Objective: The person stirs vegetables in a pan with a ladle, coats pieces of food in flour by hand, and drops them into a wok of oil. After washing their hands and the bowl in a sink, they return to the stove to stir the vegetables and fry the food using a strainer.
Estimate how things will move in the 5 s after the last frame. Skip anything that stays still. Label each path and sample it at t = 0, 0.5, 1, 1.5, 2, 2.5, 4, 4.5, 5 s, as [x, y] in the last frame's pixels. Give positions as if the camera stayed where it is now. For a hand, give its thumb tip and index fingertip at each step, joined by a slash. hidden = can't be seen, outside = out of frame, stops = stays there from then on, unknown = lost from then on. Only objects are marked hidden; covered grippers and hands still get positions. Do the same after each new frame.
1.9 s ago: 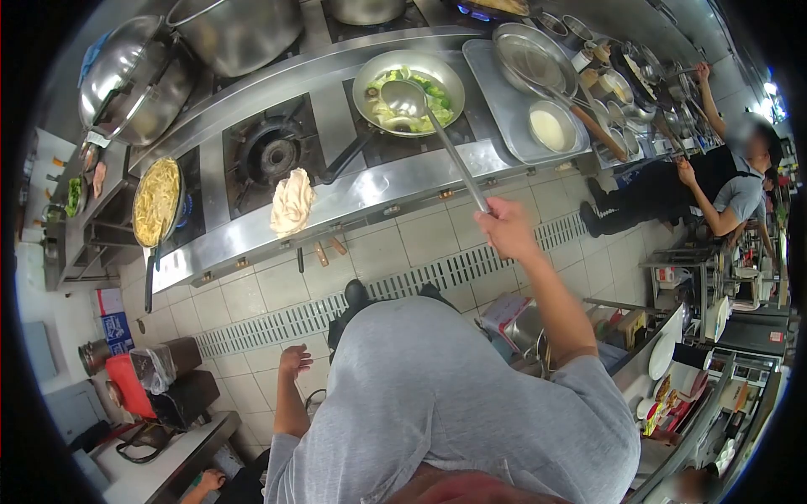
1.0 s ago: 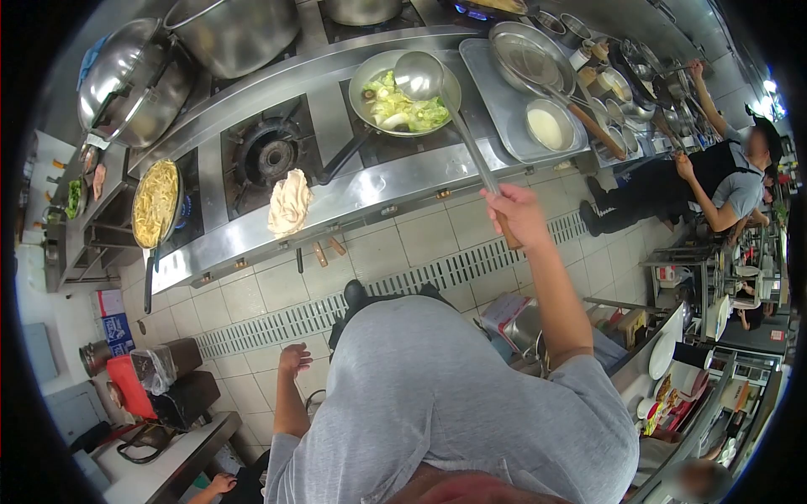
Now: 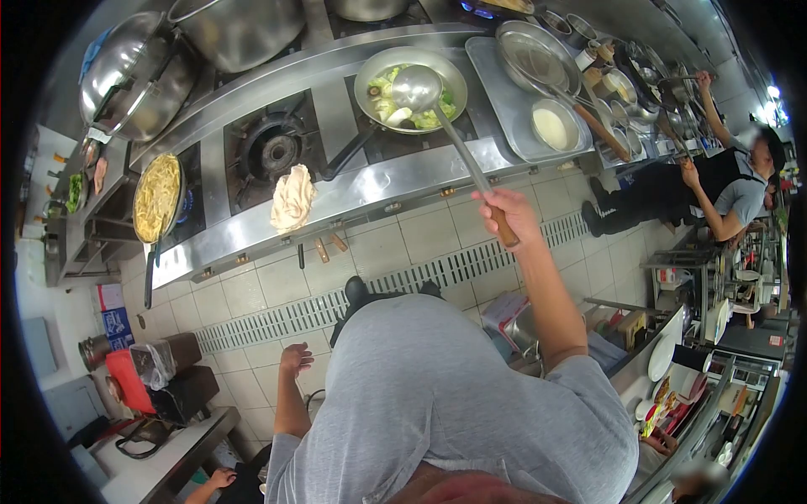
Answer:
long steel ladle with wooden handle: [453, 134] [452, 127] [444, 132] [446, 135] [446, 137] [465, 141] [449, 137] [458, 118] [465, 108]
right hand: [488, 193]/[478, 197] [476, 199]/[474, 205] [469, 200]/[464, 201] [470, 199]/[465, 201] [473, 198]/[466, 199] [502, 214]/[488, 214] [474, 163]/[462, 171] [483, 161]/[477, 169] [490, 172]/[497, 178]

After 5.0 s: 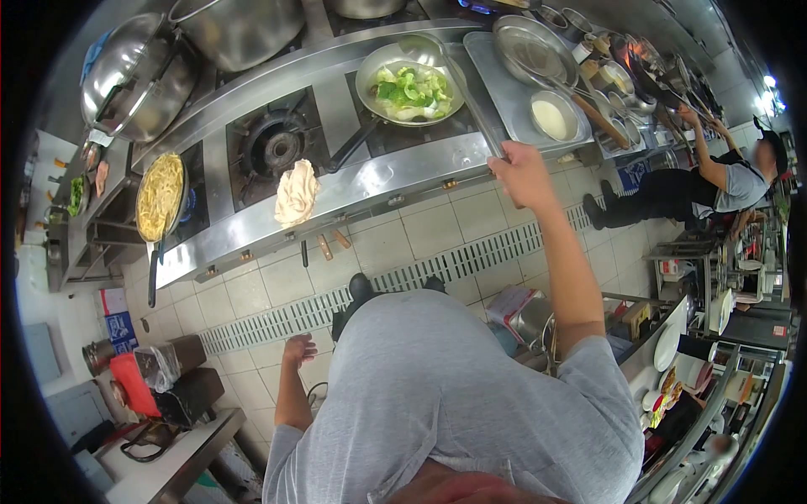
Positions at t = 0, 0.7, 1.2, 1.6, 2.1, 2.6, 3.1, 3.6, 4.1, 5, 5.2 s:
long steel ladle with wooden handle: [467, 97] [459, 117] [466, 107] [461, 93] [453, 108] [463, 103] [461, 121] [467, 95] [467, 115] [467, 108] [464, 116]
left hand: [310, 334]/[311, 338] [308, 336]/[310, 340] [308, 336]/[309, 340] [308, 336]/[310, 339] [310, 338]/[311, 342] [308, 337]/[309, 342] [308, 338]/[310, 342] [317, 317]/[317, 317] [442, 303]/[444, 285] [487, 482]/[527, 435] [370, 308]/[390, 261]
right hand: [493, 158]/[500, 165] [492, 141]/[479, 150] [498, 139]/[487, 147] [486, 148]/[488, 153] [481, 166]/[485, 172] [482, 167]/[492, 163] [483, 151]/[476, 158] [490, 156]/[489, 161] [489, 167]/[489, 176] [473, 167]/[484, 170] [469, 169]/[475, 176]

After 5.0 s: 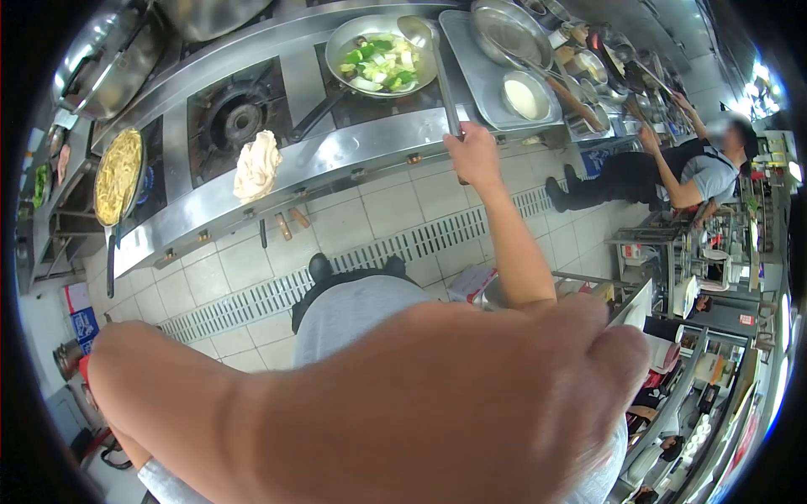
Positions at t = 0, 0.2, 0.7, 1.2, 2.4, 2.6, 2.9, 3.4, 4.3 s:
long steel ladle with wooden handle: [443, 78] [438, 85] [445, 82] [449, 83] [471, 119] [426, 97] [424, 75] [430, 76] [415, 70]
left hand: [508, 468]/[548, 409] [348, 274]/[371, 218] [274, 274]/[272, 258] [272, 267]/[272, 250] [268, 223]/[268, 211] [268, 228]/[269, 216] [249, 247]/[251, 235] [246, 255]/[247, 242] [253, 258]/[253, 247]
right hand: [445, 137]/[456, 142] [441, 139]/[447, 147] [459, 123]/[452, 126] [462, 127]/[456, 132] [493, 237]/[490, 232] [456, 180]/[457, 177] [440, 150]/[450, 148] [453, 122]/[449, 130] [432, 142]/[442, 134]

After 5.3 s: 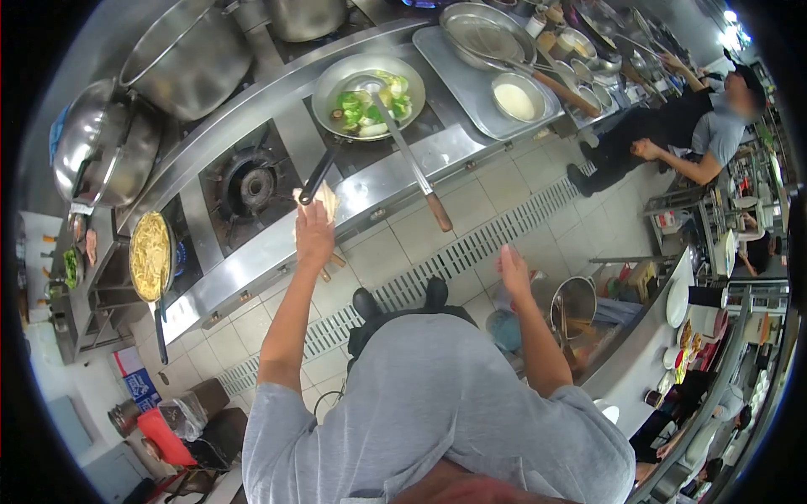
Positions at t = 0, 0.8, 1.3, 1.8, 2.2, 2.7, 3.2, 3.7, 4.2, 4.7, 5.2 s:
crumpled beige cloth: [315, 205] [455, 148] [361, 241] [312, 238] [279, 236] [270, 238] stops
left hand: [332, 225]/[319, 202] [456, 169]/[465, 149] [350, 236]/[354, 221] [269, 228]/[259, 212] [272, 236]/[260, 216] [362, 305]/[366, 287] [532, 427]/[541, 419] [526, 410]/[526, 404] [541, 376]/[537, 391] [522, 390]/[521, 381] [529, 372]/[526, 366]
right hand: [504, 247]/[498, 255] [524, 303]/[524, 309] [492, 319]/[502, 323] [262, 262]/[268, 245] [246, 261]/[253, 234] [450, 390]/[441, 393] [537, 420]/[535, 415] [549, 396]/[543, 380] [534, 391]/[556, 386] [505, 390]/[510, 389] [573, 437]/[571, 436]

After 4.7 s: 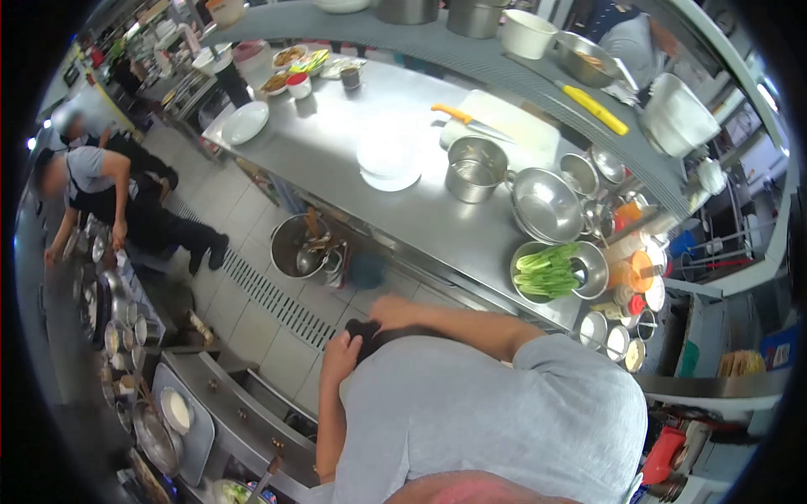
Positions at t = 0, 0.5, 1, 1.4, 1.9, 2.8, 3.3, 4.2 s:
crumpled beige cloth: outside outside outside outside outside outside outside [283, 489]
left hand: [359, 339]/[356, 335] [343, 333]/[343, 330] [374, 277]/[375, 274] [405, 267]/[408, 267] [400, 264]/[387, 261] [358, 368]/[360, 374] outside [294, 472]/[278, 484]
right hand: [378, 336]/[379, 322] [414, 177]/[416, 177] [371, 217]/[373, 223] [362, 277]/[376, 289] [382, 296]/[391, 304] [389, 274]/[378, 260] [394, 276]/[383, 267] [393, 274]/[385, 268]

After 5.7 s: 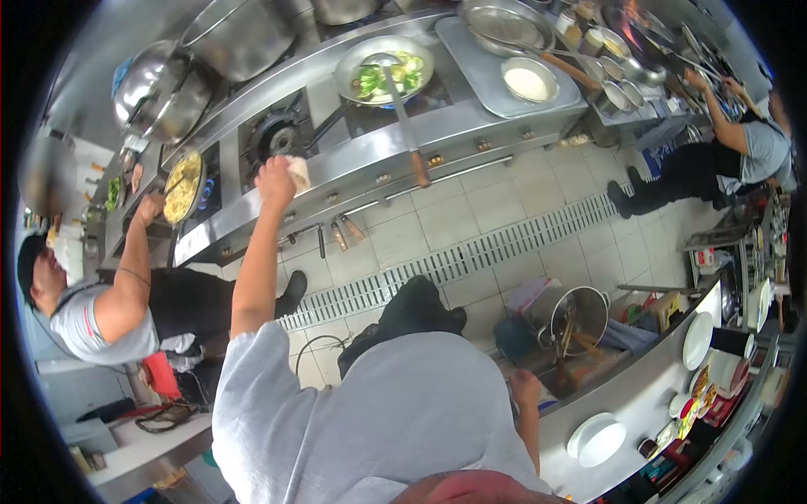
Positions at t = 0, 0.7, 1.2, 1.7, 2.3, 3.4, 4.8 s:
mesh strainer with wooden handle: [514, 30] [514, 30] [514, 30] [514, 30] [514, 30] [514, 30] outside
left hand: [286, 172]/[286, 164] [353, 292]/[345, 289] [357, 302]/[352, 297] [366, 289]/[358, 294] [376, 300]/[377, 302] [408, 361]/[409, 357] [417, 310]/[418, 312]
right hand: [510, 378]/[519, 374] [499, 409]/[511, 413] [499, 411]/[512, 414] [508, 377]/[523, 376] [536, 138]/[536, 142] [554, 128]/[540, 139] outside

